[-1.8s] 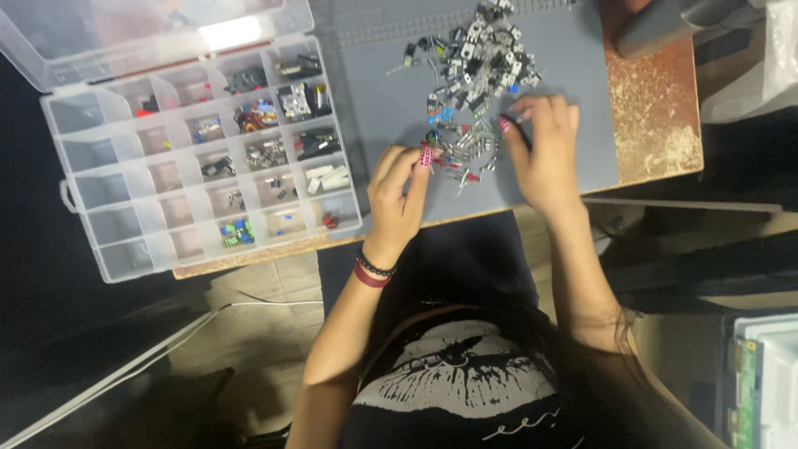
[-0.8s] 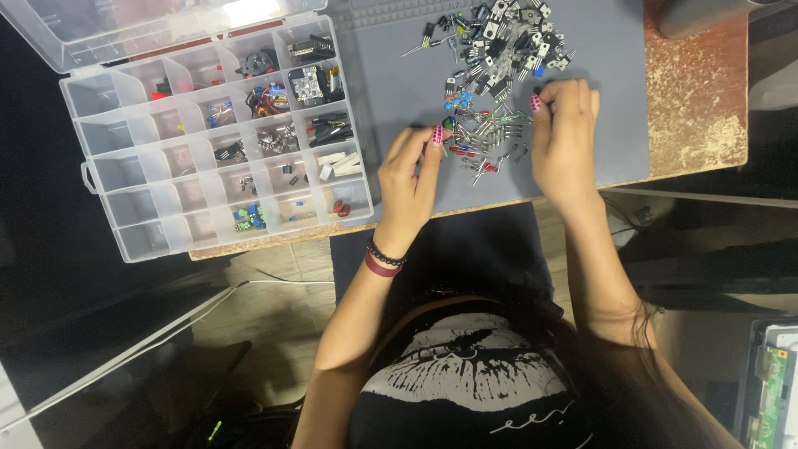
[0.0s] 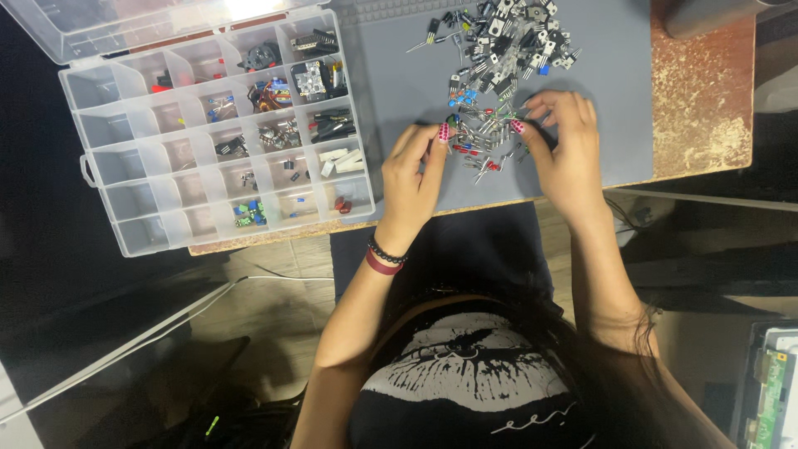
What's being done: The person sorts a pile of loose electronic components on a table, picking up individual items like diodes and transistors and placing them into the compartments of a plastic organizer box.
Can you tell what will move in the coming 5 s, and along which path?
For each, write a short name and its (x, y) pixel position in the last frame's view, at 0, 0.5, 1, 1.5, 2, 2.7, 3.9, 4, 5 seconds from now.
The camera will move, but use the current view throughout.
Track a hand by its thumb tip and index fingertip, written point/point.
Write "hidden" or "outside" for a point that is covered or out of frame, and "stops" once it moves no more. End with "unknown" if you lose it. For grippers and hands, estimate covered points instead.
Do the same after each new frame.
small green LED: (515, 116) (514, 117) (537, 99) (518, 104) (463, 120) (470, 129) (449, 139) (449, 139) (392, 195)
left hand: (442, 136)/(454, 134) (443, 135)/(455, 133) (442, 137)/(452, 136) (447, 137)/(455, 130) (453, 146)/(462, 130) (455, 151)/(472, 158) (448, 150)/(449, 147) (447, 150)/(447, 147) (375, 221)/(381, 203)
right hand: (519, 124)/(530, 109) (519, 118)/(526, 117) (542, 102)/(547, 90) (528, 107)/(537, 102) (473, 131)/(476, 127) (480, 134)/(472, 163) (461, 143)/(456, 165) (457, 142)/(455, 167) (406, 186)/(416, 165)

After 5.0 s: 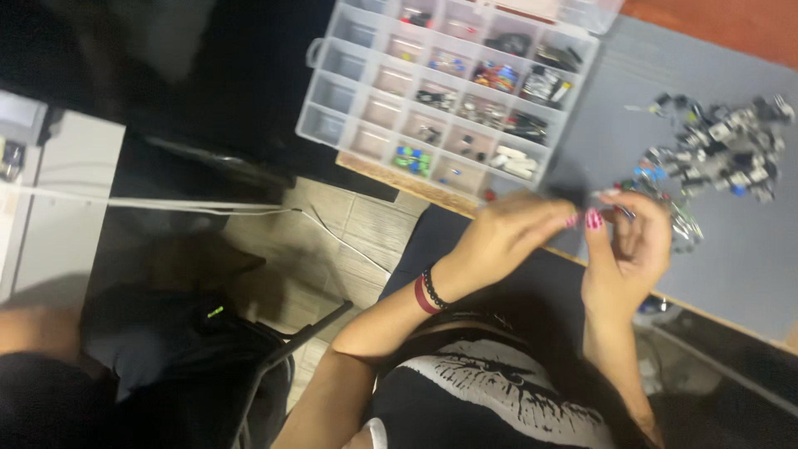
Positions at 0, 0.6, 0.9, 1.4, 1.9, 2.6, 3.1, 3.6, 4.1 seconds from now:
small green LED: (582, 213) (529, 208) (521, 209) (394, 95) (394, 85) hidden hidden hidden hidden
small green LED: hidden hidden hidden hidden hidden hidden hidden (687, 212) (708, 211)
left hand: (562, 225)/(571, 214) (512, 229)/(528, 215) (512, 227)/(510, 226) (376, 116)/(390, 91) (381, 82)/(390, 87) (498, 153)/(509, 147) (628, 209)/(634, 208) stops
right hand: (596, 213)/(616, 201) (538, 212)/(540, 208) (529, 215)/(533, 217) (579, 206)/(574, 208) (572, 209)/(567, 211) (652, 230)/(650, 233) (697, 229)/(731, 228) (692, 224)/(706, 225) (714, 218)/(720, 225)

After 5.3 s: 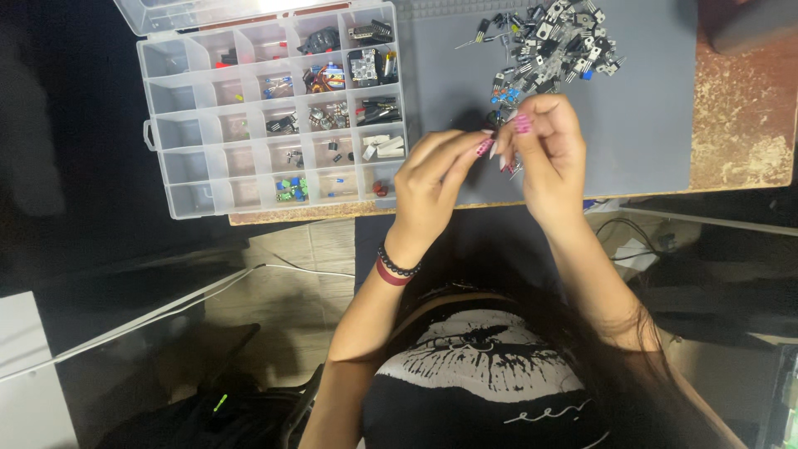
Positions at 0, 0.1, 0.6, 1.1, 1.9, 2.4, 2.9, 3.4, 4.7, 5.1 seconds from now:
small green LED: (497, 133) (487, 136) (489, 136) (490, 135) (487, 141) (493, 141) (495, 151) (456, 147) (208, 130) (228, 124)
left hand: (474, 146)/(486, 132) (470, 144)/(481, 131) (478, 149)/(480, 141) (476, 151)/(482, 160) (476, 154)/(482, 172) (484, 155)/(494, 175) (500, 166)/(496, 130) (460, 150)/(475, 135) (210, 133)/(201, 129) (217, 123)/(222, 122)
right hand: (519, 117)/(516, 114) (526, 125)/(511, 123) (501, 137)/(488, 151) (507, 142)/(488, 162) (496, 145)/(486, 167) (503, 144)/(492, 162) (519, 147)/(500, 162) (522, 143)/(522, 146) (525, 159)/(523, 166) (535, 165)/(531, 171)

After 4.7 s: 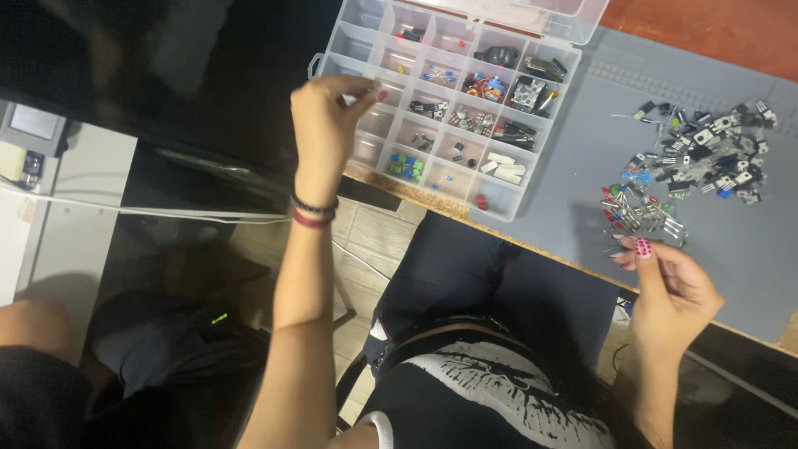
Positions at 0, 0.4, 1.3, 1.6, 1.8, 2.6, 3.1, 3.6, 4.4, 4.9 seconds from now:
small green LED: hidden hidden (689, 234) (689, 234) (689, 234) (689, 234) (692, 241) (674, 222) (593, 225) (578, 233)
left hand: (385, 94)/(380, 88) (381, 88)/(385, 90) (541, 231)/(545, 238) (607, 226)/(618, 196) (608, 213)/(623, 190) (603, 211)/(616, 191) (604, 214)/(615, 194) (624, 234)/(636, 220) (574, 233)/(569, 249) (547, 253)/(565, 241)
right hand: (643, 243)/(638, 249) (650, 253)/(642, 257) (732, 255)/(747, 258) (693, 250)/(712, 255) (675, 258)/(713, 249) (685, 253)/(699, 246) (682, 253)/(705, 261) (679, 229)/(714, 214) (601, 234)/(596, 238) (598, 225)/(579, 264)

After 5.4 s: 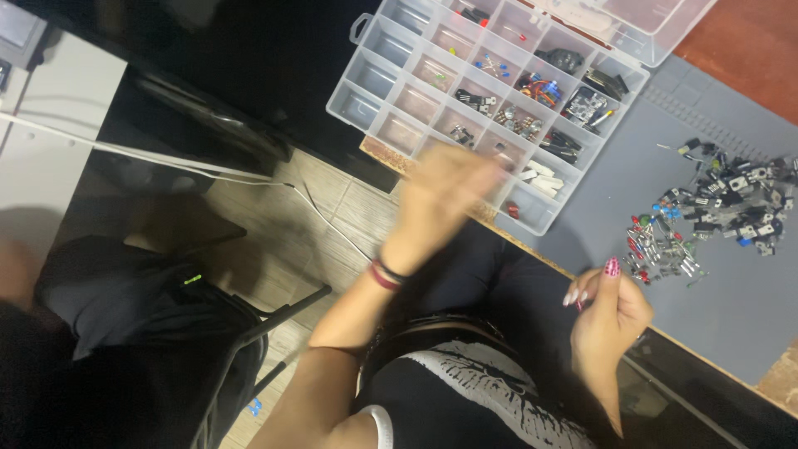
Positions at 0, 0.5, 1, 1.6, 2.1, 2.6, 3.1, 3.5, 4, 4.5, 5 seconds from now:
small green LED: (501, 162) (411, 101) hidden hidden hidden hidden hidden hidden hidden hidden hidden
small green LED: hidden hidden hidden hidden hidden hidden (713, 262) (740, 275) outside (790, 299) (774, 294)
left hand: (489, 178)/(502, 163) (407, 100)/(412, 92) (405, 98)/(410, 98) (637, 276)/(630, 267) (655, 250)/(656, 246) (653, 250)/(650, 248) (652, 252)/(649, 249) (662, 283)/(689, 256) (676, 317)/(679, 304) (680, 297)/(679, 300) (656, 217)/(662, 212)
right hand: (614, 264)/(586, 303) (633, 285)/(605, 317) (622, 278)/(601, 320) (724, 285)/(753, 286) (694, 276)/(727, 270) (686, 271)/(706, 275) (717, 269)/(717, 272) (744, 286)/(737, 286) outside/(776, 310) (793, 313)/(765, 301) (774, 304)/(753, 295)

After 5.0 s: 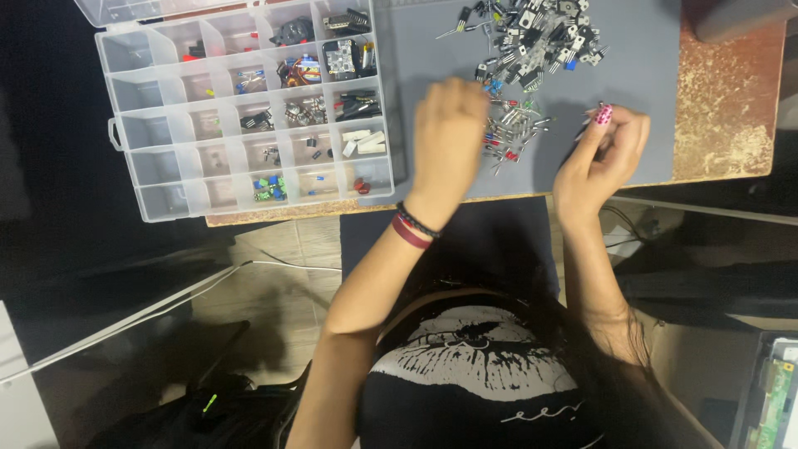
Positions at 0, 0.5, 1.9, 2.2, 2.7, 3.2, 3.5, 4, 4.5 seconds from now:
small green LED: (602, 105) (533, 117) (383, 193) (237, 187) (199, 153) hidden hidden hidden hidden
left hand: (474, 104)/(472, 99) (482, 124)/(482, 107) (375, 209)/(375, 197) (239, 194)/(238, 192) (195, 162)/(201, 163) (356, 197)/(366, 189) (484, 187)/(482, 188) (482, 174)/(474, 184) (485, 174)/(477, 183)
right hand: (606, 114)/(591, 117) (541, 119)/(526, 136) (391, 180)/(397, 206) (367, 198)/(383, 229) (413, 189)/(419, 218) (493, 121)/(497, 116) (478, 92)/(480, 83) (482, 99)/(474, 92) (484, 78)/(491, 77)

